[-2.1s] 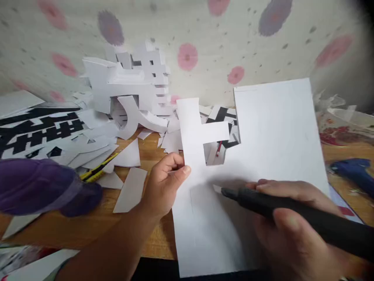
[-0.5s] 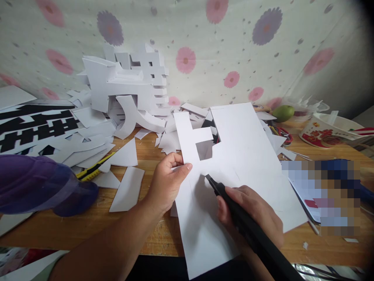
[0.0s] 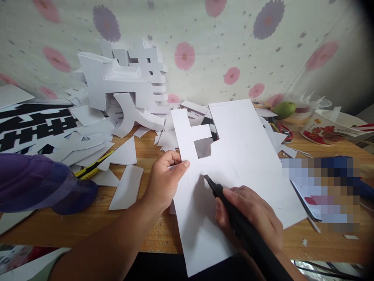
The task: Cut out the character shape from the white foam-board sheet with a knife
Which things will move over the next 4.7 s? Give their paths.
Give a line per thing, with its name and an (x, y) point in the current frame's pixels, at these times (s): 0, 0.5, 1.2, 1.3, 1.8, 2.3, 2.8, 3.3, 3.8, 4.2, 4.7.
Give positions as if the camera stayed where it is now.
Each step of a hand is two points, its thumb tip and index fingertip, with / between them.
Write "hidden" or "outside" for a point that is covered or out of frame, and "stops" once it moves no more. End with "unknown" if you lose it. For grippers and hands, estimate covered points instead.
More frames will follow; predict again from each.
black utility knife: (244, 229) (243, 233) (243, 240) (244, 241) (250, 244) (283, 224) (268, 223) (254, 236) (253, 236) (252, 236) (256, 234)
left hand: (190, 161)/(186, 165) (189, 161)/(185, 166) (189, 161)/(185, 166) (189, 161)/(185, 166) (191, 161)/(187, 165) (187, 155)/(182, 158) (190, 159)/(186, 161) (191, 161)/(187, 163) (191, 160)/(187, 163) (191, 161)/(187, 163) (195, 168)/(193, 163)
right hand: (220, 198)/(223, 191) (223, 204)/(223, 198) (225, 219)/(225, 213) (227, 218)/(227, 212) (231, 218)/(232, 214) (253, 229)/(260, 189) (251, 264)/(231, 216) (210, 220)/(214, 216) (210, 222)/(213, 216) (208, 223)/(211, 219) (216, 222)/(218, 217)

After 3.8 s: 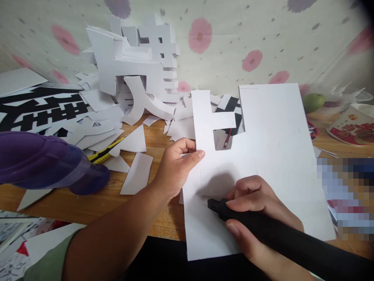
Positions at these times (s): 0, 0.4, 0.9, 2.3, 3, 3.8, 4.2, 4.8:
white foam-board sheet with cutout: (254, 164) (253, 163) (253, 168) (256, 165) (256, 165) (255, 166) (253, 163) (240, 163)
black utility knife: (280, 238) (280, 238) (283, 236) (294, 241) (302, 233) (316, 231) (333, 219) (326, 256)
left hand: (206, 151)/(202, 154) (206, 151)/(202, 153) (210, 159)/(206, 154) (211, 161)/(210, 158) (210, 161)/(210, 157) (208, 161)/(205, 158) (208, 157)/(204, 153) (205, 151)/(197, 145)
right hand: (227, 217)/(231, 211) (225, 218)/(230, 214) (233, 217)/(237, 213) (237, 219)/(242, 211) (250, 210)/(251, 208) (262, 205)/(264, 207) (306, 217)/(290, 201) (255, 221)/(271, 200)

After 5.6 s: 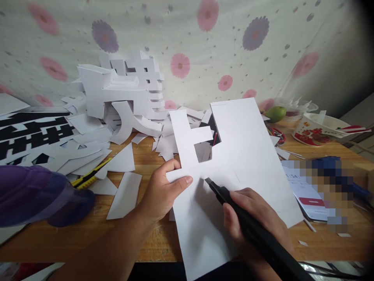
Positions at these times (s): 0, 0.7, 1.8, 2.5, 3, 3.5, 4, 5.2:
white foam-board sheet with cutout: (228, 173) (229, 177) (231, 177) (234, 174) (241, 182) (244, 184) (245, 184) (251, 184)
black utility knife: (254, 233) (245, 236) (248, 249) (246, 251) (287, 227) (260, 236) (258, 237) (264, 236)
left hand: (195, 176)/(185, 177) (192, 175)/(186, 176) (192, 175)/(187, 174) (191, 175)/(187, 173) (189, 171)/(185, 178) (192, 177)/(186, 189) (193, 179)/(186, 190) (197, 183)/(187, 193)
right hand: (226, 204)/(226, 195) (223, 206)/(224, 200) (229, 219)/(228, 215) (241, 230)/(240, 232) (239, 224)/(237, 198) (234, 227)/(230, 211) (231, 227)/(227, 210) (229, 220)/(232, 211)

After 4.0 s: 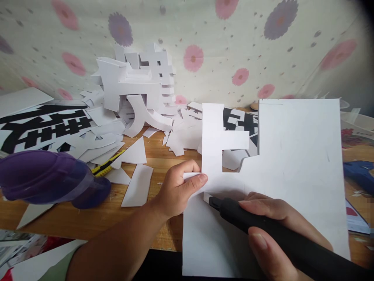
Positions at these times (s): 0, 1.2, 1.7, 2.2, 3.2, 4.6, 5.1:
white foam-board sheet with cutout: (265, 183) (273, 183) (278, 185) (279, 186) (279, 187) (242, 156) (245, 171)
black utility knife: (280, 238) (288, 238) (293, 243) (299, 244) (312, 247) (308, 222) (273, 230)
left hand: (207, 173)/(199, 184) (211, 178)/(200, 187) (213, 184)/(201, 191) (213, 185)/(202, 192) (213, 184)/(203, 193) (189, 158)/(187, 165) (201, 163)/(199, 173)
right hand: (248, 225)/(244, 207) (247, 218)/(250, 210) (251, 229)/(252, 218) unknown

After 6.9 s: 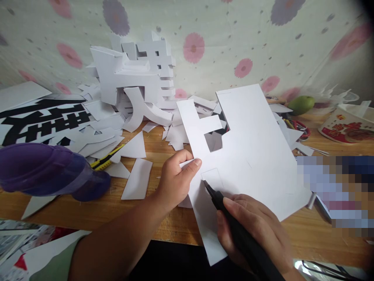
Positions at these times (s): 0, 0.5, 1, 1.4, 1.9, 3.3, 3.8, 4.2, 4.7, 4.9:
white foam-board sheet with cutout: (244, 164) (245, 165) (247, 163) (248, 163) (237, 157) (247, 161) stops
black utility knife: (237, 233) (241, 238) (243, 240) (245, 242) hidden (275, 227) (278, 225) (280, 223) (284, 218) (287, 219)
left hand: (200, 159)/(196, 168) (201, 160)/(199, 164) (202, 162)/(198, 166) (205, 170)/(200, 165) (198, 166)/(192, 163) (206, 163)/(202, 154) (205, 163)/(202, 156) (207, 165)/(206, 157) (208, 167)/(209, 159) (207, 167)/(206, 162)
right hand: (224, 210)/(223, 202) (228, 218)/(225, 211) unknown

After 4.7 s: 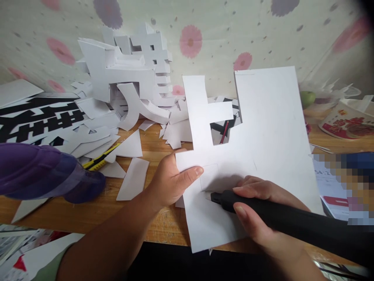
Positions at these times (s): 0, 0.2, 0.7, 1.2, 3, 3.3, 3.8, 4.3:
black utility knife: (286, 221) (290, 222) (300, 221) (306, 221) (299, 224) (285, 227) (276, 226) (263, 226)
right hand: (230, 200)/(239, 197) (234, 200)/(242, 195) (240, 198)/(247, 195) (245, 197)/(252, 198) (263, 222)/(253, 202) (237, 212)/(243, 198) (232, 213)/(236, 199) (223, 212)/(233, 203)

